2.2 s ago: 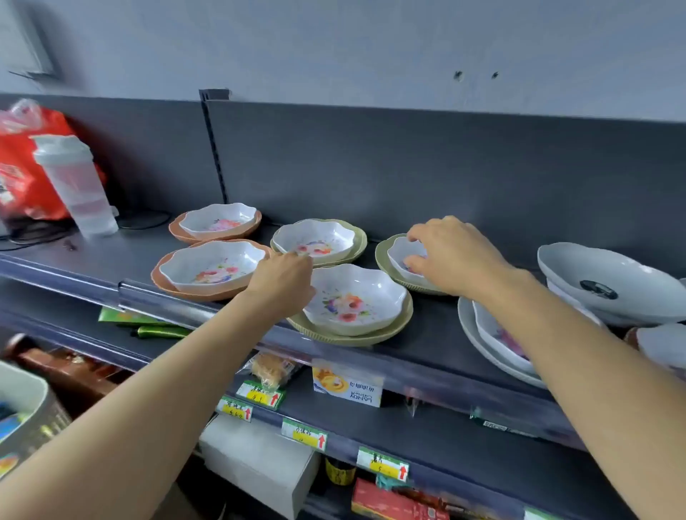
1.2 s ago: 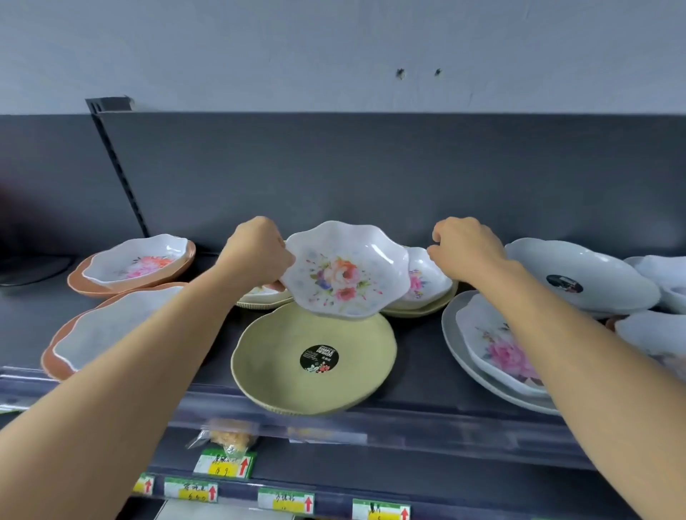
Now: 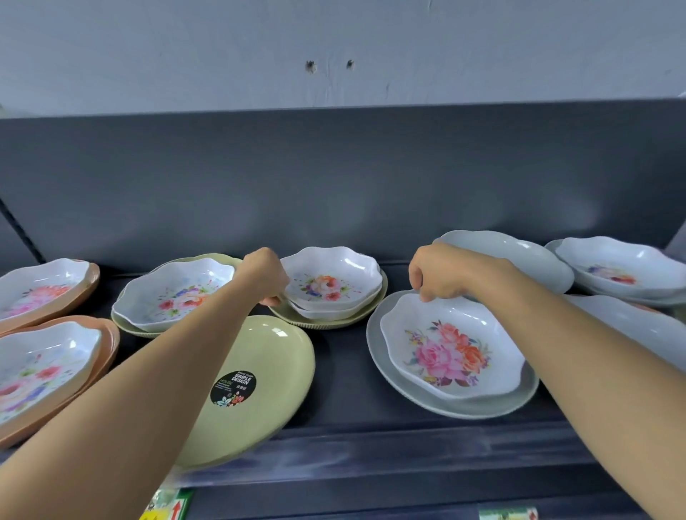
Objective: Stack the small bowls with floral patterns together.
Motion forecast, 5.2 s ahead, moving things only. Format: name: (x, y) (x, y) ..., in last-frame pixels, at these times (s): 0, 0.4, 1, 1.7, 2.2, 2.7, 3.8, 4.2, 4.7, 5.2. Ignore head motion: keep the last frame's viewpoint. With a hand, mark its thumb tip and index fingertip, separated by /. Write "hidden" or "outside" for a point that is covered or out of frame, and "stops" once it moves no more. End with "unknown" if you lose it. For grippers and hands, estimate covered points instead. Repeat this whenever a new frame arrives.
white floral bowl: (329, 280) (317, 293) (317, 293) (317, 293) hidden hidden hidden hidden hidden hidden
white bowl with pink flowers: (451, 345) (449, 346) (413, 289) (331, 271) (314, 284) (314, 284) (314, 284) (314, 284) hidden hidden
white floral bowl: (175, 293) (175, 293) (175, 293) (175, 293) (175, 293) (174, 293) (237, 222) (324, 252) (339, 272) hidden
white floral bowl: (34, 373) (34, 373) (34, 373) (34, 373) (34, 373) (22, 378) (81, 295) (193, 265) (243, 259) (320, 254)
left hand: (282, 279)/(282, 284) (282, 275)/(277, 290) (261, 266)/(258, 268) (171, 277)/(169, 278) (129, 294)/(130, 294) outside outside (90, 273)/(101, 278) (155, 259)/(168, 265) (250, 251)/(258, 252)
right hand: (426, 293)/(420, 291) (424, 296)/(422, 294) (423, 229)/(416, 242) (372, 243)/(376, 246) (284, 241)/(280, 243) (233, 279)/(234, 273) (296, 220)/(292, 220) (387, 247)/(381, 251) (390, 255)/(391, 262) (408, 216)/(409, 224)

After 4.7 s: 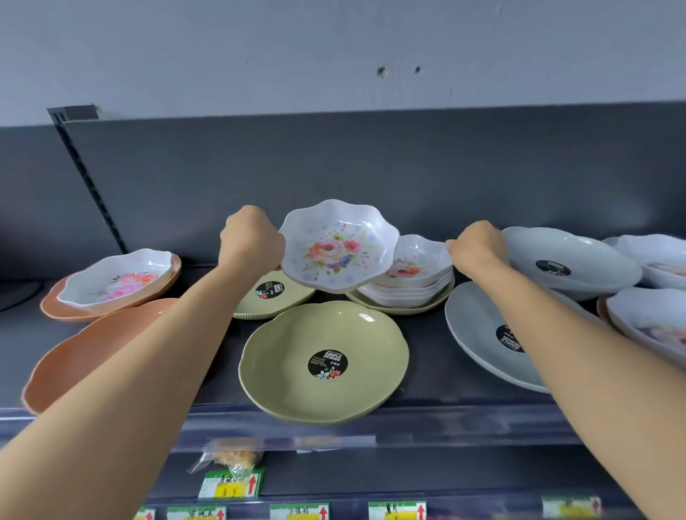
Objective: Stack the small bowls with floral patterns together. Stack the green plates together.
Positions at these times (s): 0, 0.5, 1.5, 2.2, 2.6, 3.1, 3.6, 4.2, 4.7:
white floral bowl: (338, 247) (409, 242) (390, 255) stops
white bowl with pink flowers: (117, 279) (117, 279) (117, 279) (117, 279) (117, 279) (117, 279) (117, 279) (120, 280) (117, 253)
green plate: (325, 361) (325, 361) (325, 361) (331, 356) (262, 272) (256, 271) (256, 279) stops
left hand: (258, 245)/(269, 251) (333, 241)/(344, 242) (305, 256)/(299, 262) (243, 286)/(244, 290) (178, 276)/(182, 285) (145, 290)/(143, 297) (111, 302)/(120, 306) (28, 316)/(26, 325) (59, 314)/(61, 313)
right hand: (460, 248)/(467, 252) (484, 210)/(482, 218) (395, 272)/(410, 279) (388, 307)/(393, 306) (340, 249)/(330, 258) (315, 258)/(314, 259) (215, 253)/(233, 256) (164, 270)/(172, 264) (172, 244)/(164, 241)

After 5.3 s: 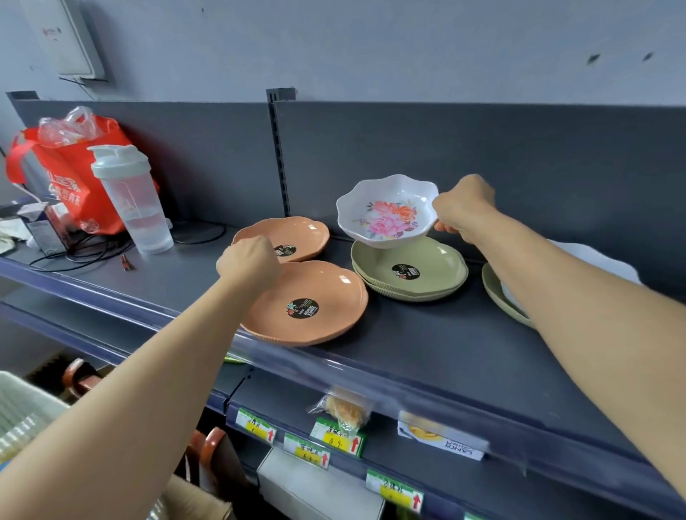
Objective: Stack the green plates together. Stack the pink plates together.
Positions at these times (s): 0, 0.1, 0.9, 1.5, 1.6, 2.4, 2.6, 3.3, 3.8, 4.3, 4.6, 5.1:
white bowl with pink flowers: (388, 211) (383, 215) (345, 184) (347, 187) (345, 189) (445, 194) (542, 205) (582, 270) (594, 272) stops
pink plate: (302, 303) (302, 302) (280, 259) (281, 233) stops
left hand: (262, 264)/(258, 259) (254, 275)/(249, 271) (193, 276)/(197, 275) (224, 234)/(228, 237) (233, 240)/(235, 241) (364, 196)/(361, 200) (448, 206)/(447, 212) (532, 244)/(524, 249) (657, 316)/(635, 308) (616, 375)/(626, 389) (629, 351)/(669, 363) (634, 297)/(664, 310)
right hand: (451, 208)/(448, 210) (448, 213)/(444, 216) (403, 195)/(397, 198) (399, 192)/(396, 196) (396, 193)/(393, 197) (517, 200)/(505, 206) (631, 216)/(616, 219) (663, 286)/(659, 288) outside outside outside outside

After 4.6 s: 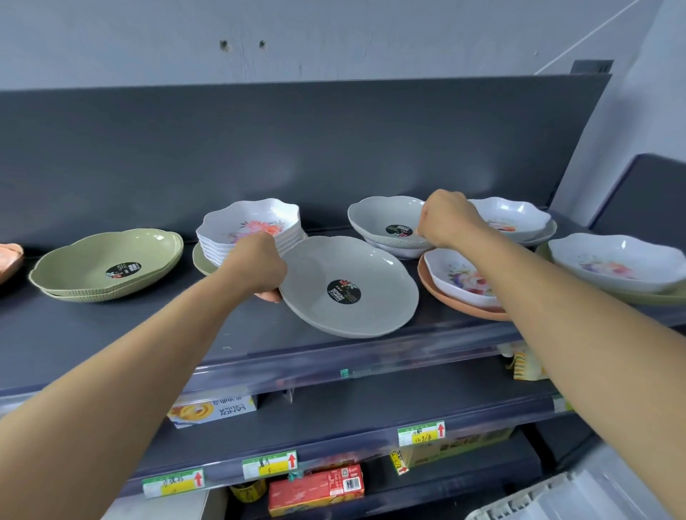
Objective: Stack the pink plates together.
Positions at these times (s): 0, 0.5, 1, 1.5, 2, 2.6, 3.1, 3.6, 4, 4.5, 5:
white floral bowl: (469, 279) (469, 279) (469, 279) (469, 279) (469, 279) (469, 279) (469, 279) (469, 279) (469, 279) (488, 269) (459, 227)
gray plate: (346, 286) (335, 251) (338, 288) (345, 292) (329, 276) (391, 207) (403, 220) (400, 214) (384, 208) (366, 235) (332, 232)
gray plate: (392, 222) (392, 222) (392, 222) (392, 222) (392, 222) (392, 222) (392, 222) (400, 241) (388, 243) (372, 277) (332, 284)
left hand: (261, 276)/(269, 275) (235, 233)/(246, 237) (256, 271)/(263, 272) (268, 275)/(271, 281) (247, 247)/(250, 254) (323, 192)/(337, 195) (364, 219)/(357, 224) (346, 221)/(354, 221) (321, 211)/(332, 218) (293, 233)/(304, 241) (247, 236)/(261, 249)
right hand: (435, 226)/(430, 229) (434, 207)/(433, 210) (421, 218)/(421, 216) (427, 219)/(432, 214) (426, 207)/(432, 208) (475, 188)/(482, 193) (503, 216)/(508, 219) (504, 237)/(510, 238) (523, 243)/(520, 243) (524, 238)/(523, 240) (524, 219)/(522, 211)

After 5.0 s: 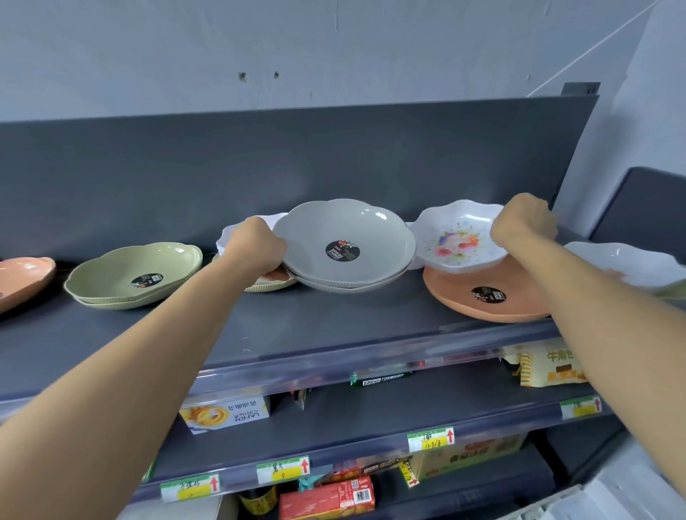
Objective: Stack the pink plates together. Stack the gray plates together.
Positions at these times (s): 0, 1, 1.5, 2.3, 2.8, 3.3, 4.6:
white floral bowl: (461, 236) (407, 234) stops
white floral bowl: (498, 219) (498, 219) (498, 219) (498, 219) (498, 219) (519, 216) (475, 192)
white floral bowl: (627, 267) (627, 267) (627, 267) (627, 267) (627, 267) (616, 254) (574, 197)
gray plate: (343, 242) (345, 263) (352, 293) (363, 296) stops
gray plate: (345, 287) (352, 303) (357, 334) stops
left hand: (266, 245)/(279, 257) (271, 257)/(277, 266) (282, 285)/(289, 297) (390, 242)/(379, 245) (465, 235)/(460, 236) (465, 229)/(467, 230) (419, 196)/(429, 200)
right hand: (521, 228)/(520, 221) (448, 232)/(446, 229) (450, 221)/(449, 220) (540, 248)/(543, 247) (615, 239)/(628, 244) (644, 254)/(652, 252) (629, 202)/(623, 206)

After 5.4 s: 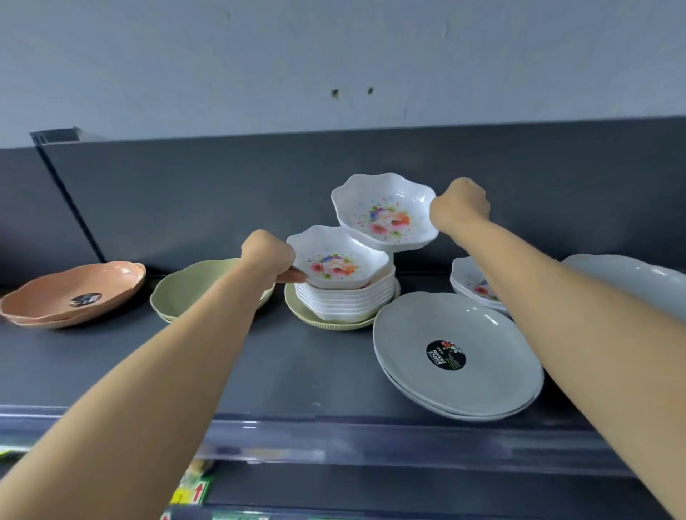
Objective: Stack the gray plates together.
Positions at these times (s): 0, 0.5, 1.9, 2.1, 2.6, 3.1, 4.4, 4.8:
white floral bowl: (337, 257) (340, 275) hidden hidden hidden hidden hidden hidden
white floral bowl: (386, 212) (345, 235) (339, 251) stops
gray plate: (632, 281) (632, 281) (632, 281) (632, 281) (639, 292) (646, 283) (463, 334) (458, 355)
left hand: (279, 260)/(286, 260) (281, 243)/(276, 251) (499, 274)/(493, 273) (529, 278)/(533, 277) (602, 289)/(602, 294) (596, 294)/(590, 293) (377, 293)/(375, 302) (454, 314)/(446, 319)
right hand: (450, 205)/(449, 209) (406, 221)/(403, 225) (685, 289)/outside outside outside outside (562, 331)/(565, 339) (608, 330)/(620, 342)

